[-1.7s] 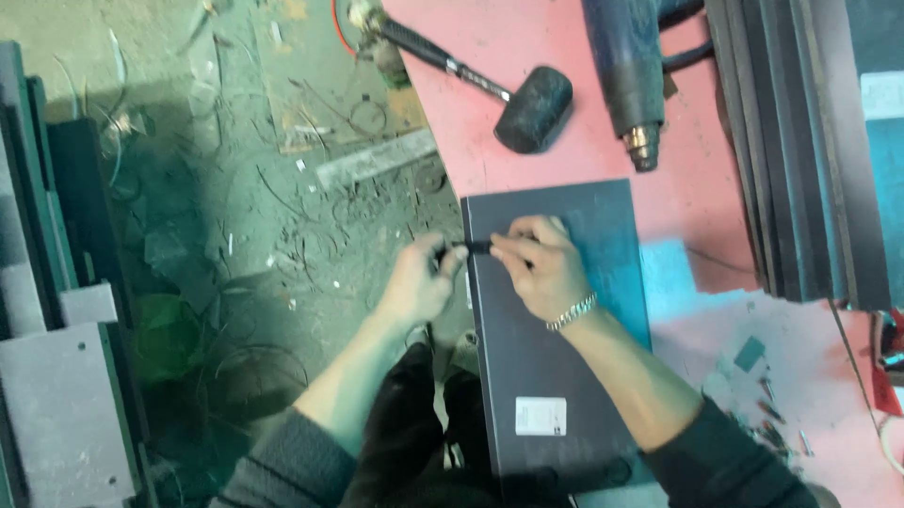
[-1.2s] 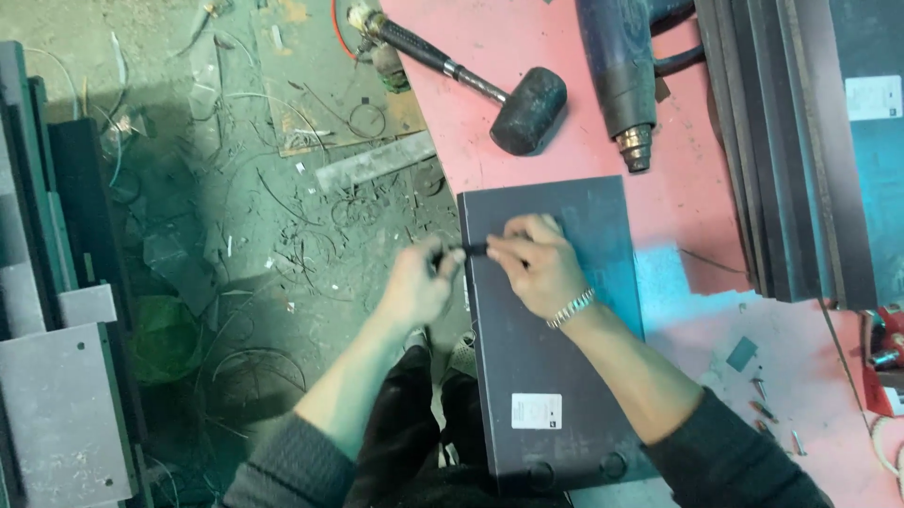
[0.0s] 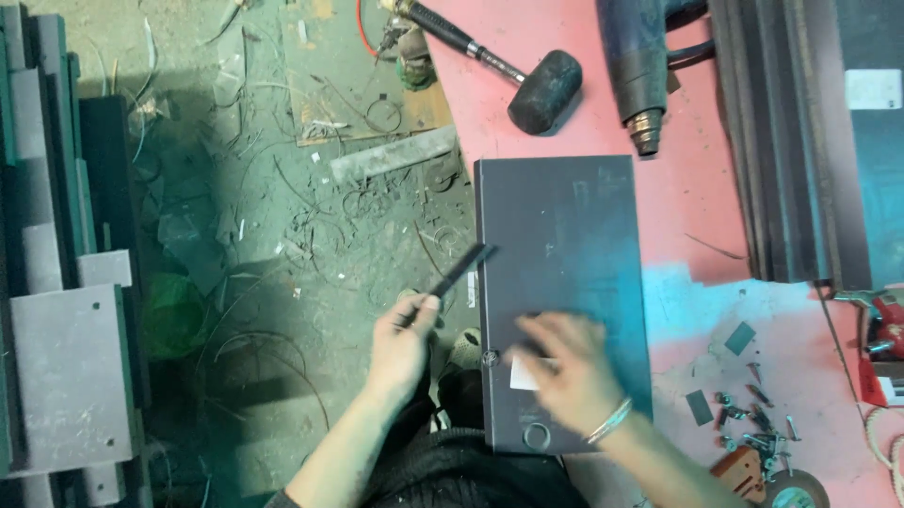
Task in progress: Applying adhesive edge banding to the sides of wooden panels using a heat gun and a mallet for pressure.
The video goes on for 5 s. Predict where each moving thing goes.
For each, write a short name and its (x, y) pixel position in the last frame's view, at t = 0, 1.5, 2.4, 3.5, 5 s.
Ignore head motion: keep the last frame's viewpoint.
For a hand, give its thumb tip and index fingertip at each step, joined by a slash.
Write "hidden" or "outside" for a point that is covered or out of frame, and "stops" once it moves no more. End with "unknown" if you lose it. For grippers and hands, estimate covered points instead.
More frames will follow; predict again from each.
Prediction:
thin dark metal blade: (451, 278) (499, 334) (477, 320) (483, 330) (487, 375)
left hand: (438, 305)/(449, 310) (476, 329)/(463, 342) (473, 331)/(483, 318) (466, 339)/(492, 328) (478, 396)/(493, 386)
right hand: (509, 361)/(514, 321) (521, 350)/(522, 323) (542, 285)/(572, 253) (552, 280)/(577, 243) (547, 281)/(570, 247)

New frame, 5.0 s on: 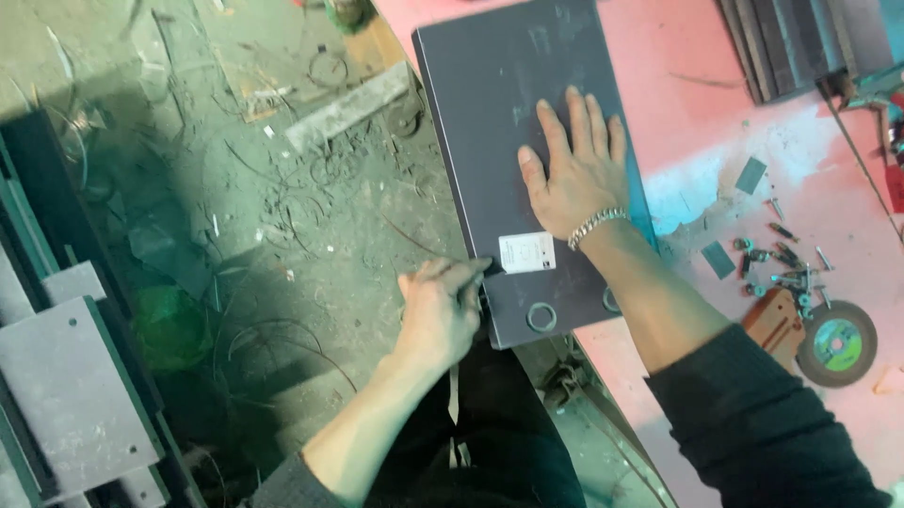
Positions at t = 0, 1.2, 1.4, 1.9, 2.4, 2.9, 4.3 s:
thin dark metal blade: (480, 271) (475, 279) (489, 276) (499, 282) (503, 297) (503, 312) (467, 214)
left hand: (476, 295)/(490, 281) (456, 288)/(449, 298) (470, 287)/(462, 306) (486, 294)/(488, 301) (496, 314)/(499, 329) (496, 335)/(504, 348) (441, 250)/(453, 268)
right hand: (521, 146)/(541, 107) (510, 349)/(507, 292) (515, 344)/(513, 286) (525, 342)/(530, 290) (526, 345)/(531, 297) (526, 341)/(527, 309) (515, 376)/(501, 348)

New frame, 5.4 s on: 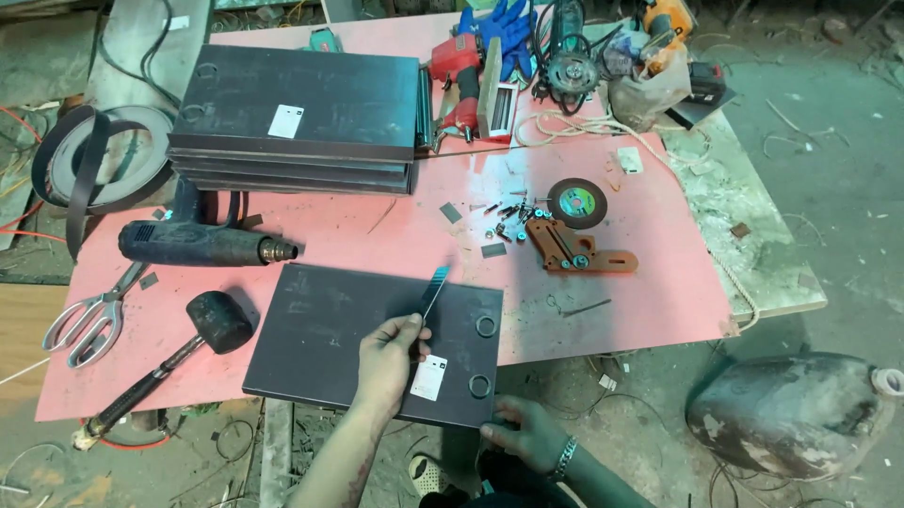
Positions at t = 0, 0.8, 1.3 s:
dark gray wooden panel with white label: (379, 346) (369, 349) (356, 348)
thin dark metal blade: (432, 298) (434, 251) (434, 251)
left hand: (418, 317)/(427, 331) (408, 446)/(421, 409) (250, 428)/(246, 378)
right hand: (481, 426)/(479, 414) (454, 408)/(478, 413) (477, 421)/(460, 410)

